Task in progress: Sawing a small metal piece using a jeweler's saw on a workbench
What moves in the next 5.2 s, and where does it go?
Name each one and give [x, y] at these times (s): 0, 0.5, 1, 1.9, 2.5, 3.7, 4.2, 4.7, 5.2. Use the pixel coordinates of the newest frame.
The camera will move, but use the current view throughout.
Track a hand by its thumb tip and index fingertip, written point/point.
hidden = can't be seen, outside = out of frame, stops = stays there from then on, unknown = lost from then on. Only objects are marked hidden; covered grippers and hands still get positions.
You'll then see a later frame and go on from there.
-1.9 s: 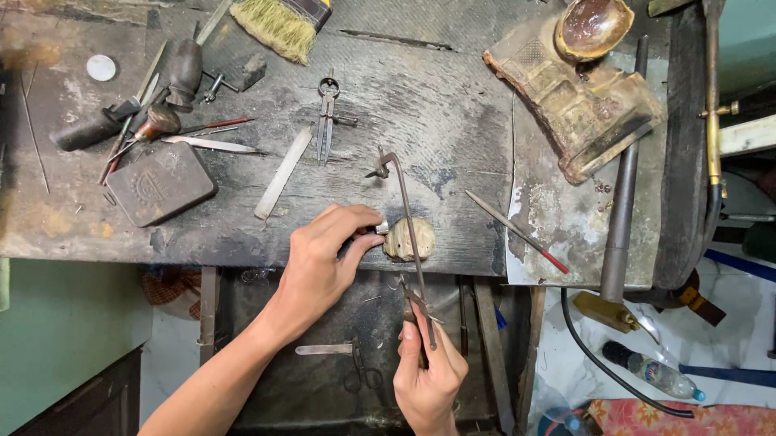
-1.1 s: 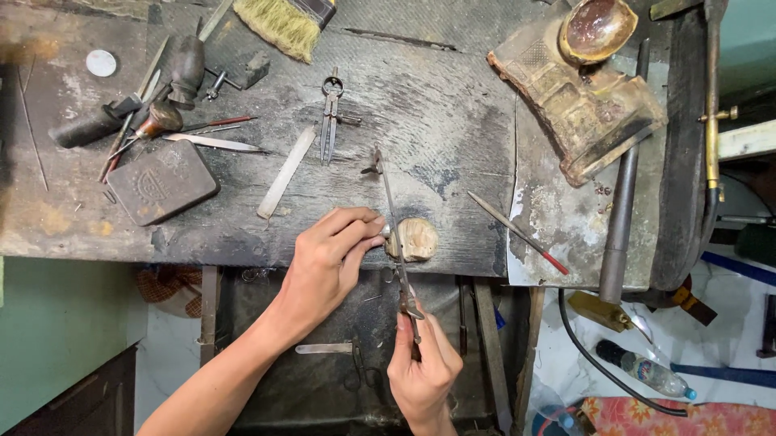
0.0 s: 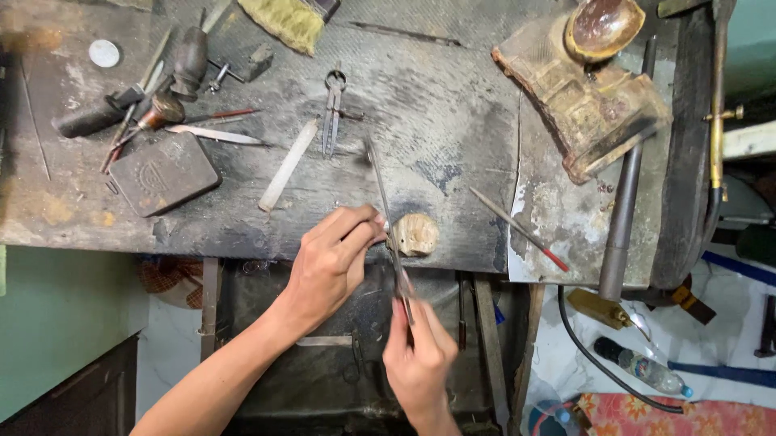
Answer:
jeweler's saw: [392, 240] [392, 245] [401, 273] [392, 226] [404, 278] [394, 237] [398, 248] [394, 223] [414, 255]
right hand: [396, 305]/[396, 292] [394, 316]/[396, 299] [408, 349]/[406, 330] [393, 298]/[393, 281] [400, 349]/[405, 333] [393, 309]/[394, 305] [390, 320]/[395, 305] [392, 297]/[394, 278] [403, 329]/[408, 305]

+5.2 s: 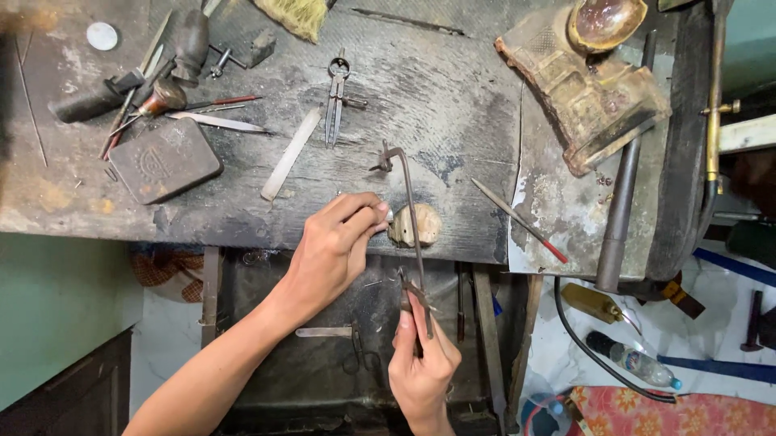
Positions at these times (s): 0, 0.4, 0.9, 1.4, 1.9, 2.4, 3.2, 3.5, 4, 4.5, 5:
jeweler's saw: [417, 245] [411, 224] [392, 219] [397, 224] [394, 223] [405, 261] [408, 225] [400, 221] [398, 228] [394, 227] [406, 254]
right hand: [406, 318]/[411, 294] [400, 297]/[406, 274] [394, 293]/[401, 268] [392, 296]/[396, 279] [395, 299]/[397, 283] [407, 341]/[410, 319] [403, 300]/[406, 278] [398, 295]/[400, 273] [397, 298]/[399, 280] [398, 303]/[398, 283] [408, 331]/[409, 311]

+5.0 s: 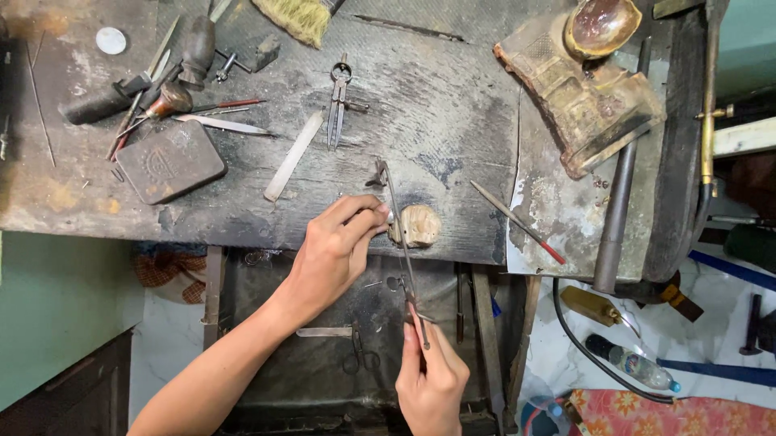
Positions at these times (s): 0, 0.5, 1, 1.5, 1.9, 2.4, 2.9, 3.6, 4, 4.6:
jeweler's saw: [406, 254] [402, 253] [398, 226] [398, 232] [400, 244] [402, 248] [397, 228] [398, 223] [398, 227] [421, 215]
right hand: [408, 330]/[409, 310] [404, 327]/[405, 317] [396, 295]/[396, 280] [398, 310]/[400, 290] [402, 317]/[399, 301] [401, 321]/[403, 309] [395, 300]/[392, 296] [397, 296]/[400, 274] [397, 303]/[399, 282] [403, 292]/[406, 264]

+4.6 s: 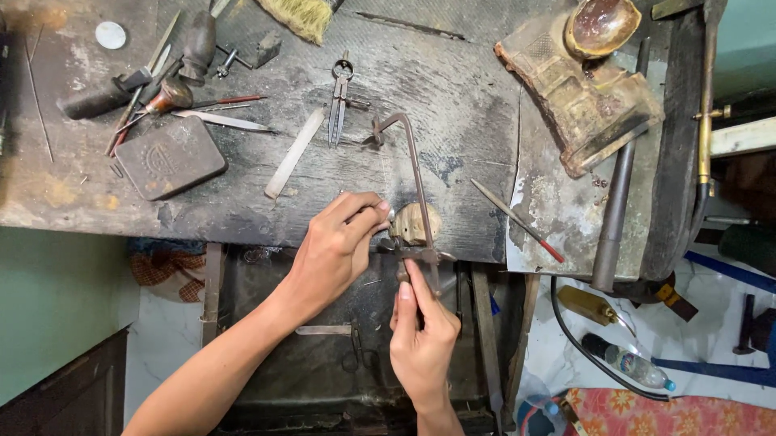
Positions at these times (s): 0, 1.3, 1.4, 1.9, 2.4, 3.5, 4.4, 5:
jeweler's saw: [423, 213] [412, 217] [415, 234] [420, 251] [418, 249] [409, 251] [413, 248] [412, 233]
right hand: [405, 290]/[407, 262] [401, 297]/[406, 269] [404, 313]/[407, 283] [411, 331]/[415, 304] [409, 330]/[413, 302] [405, 329]/[409, 301] [408, 326]/[412, 298] [404, 305]/[408, 278]

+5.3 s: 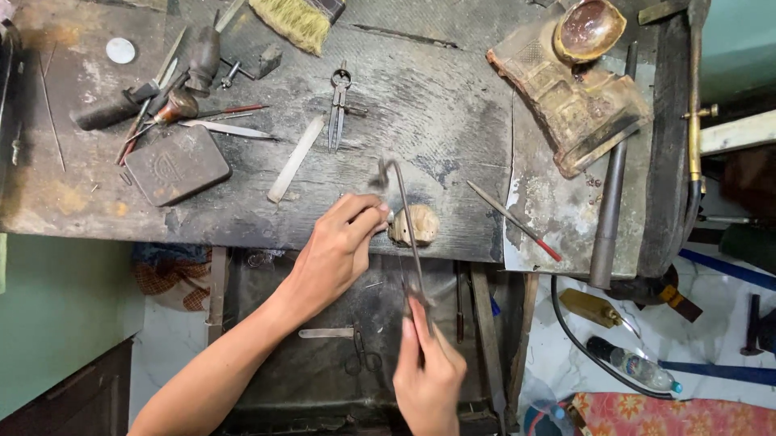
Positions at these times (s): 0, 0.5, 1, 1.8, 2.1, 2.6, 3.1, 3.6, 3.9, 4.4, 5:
jeweler's saw: [415, 252] [416, 254] [413, 248] [406, 232] [415, 246] [412, 240] [410, 242] [408, 257] [393, 236] [406, 252] [394, 234]
right hand: [406, 328]/[412, 302] [409, 329]/[417, 305] [410, 324]/[414, 297] [402, 305]/[405, 279] [413, 322]/[416, 296] [413, 320]/[415, 291] [413, 320]/[415, 291] [414, 331]/[413, 307] [399, 305]/[406, 272] [408, 324]/[410, 301] [398, 303]/[400, 283]

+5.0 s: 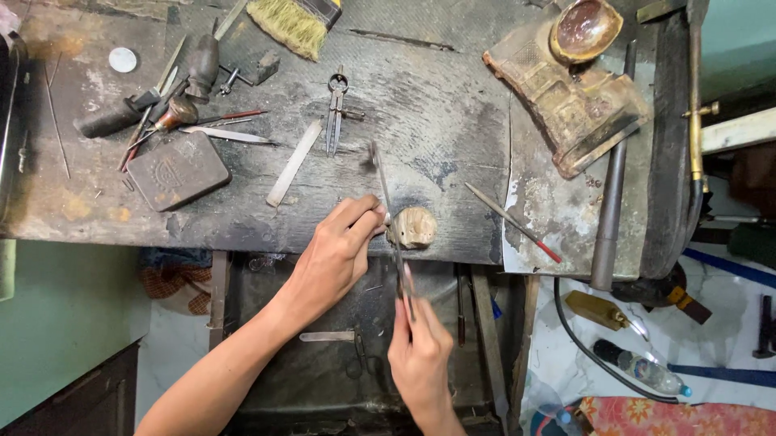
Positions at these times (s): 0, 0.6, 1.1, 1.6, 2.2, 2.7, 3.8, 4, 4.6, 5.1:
jeweler's saw: [393, 236] [398, 252] [402, 255] [394, 221] [401, 251] [400, 249] [409, 257] [418, 247] [394, 231] [399, 248]
right hand: [396, 306]/[399, 285] [407, 326]/[411, 296] [409, 330]/[408, 310] [398, 292]/[399, 273] [408, 324]/[412, 298] [405, 321]/[409, 296] [414, 335]/[414, 316] [418, 323]/[422, 300] [405, 304]/[409, 278] [406, 320]/[407, 301]

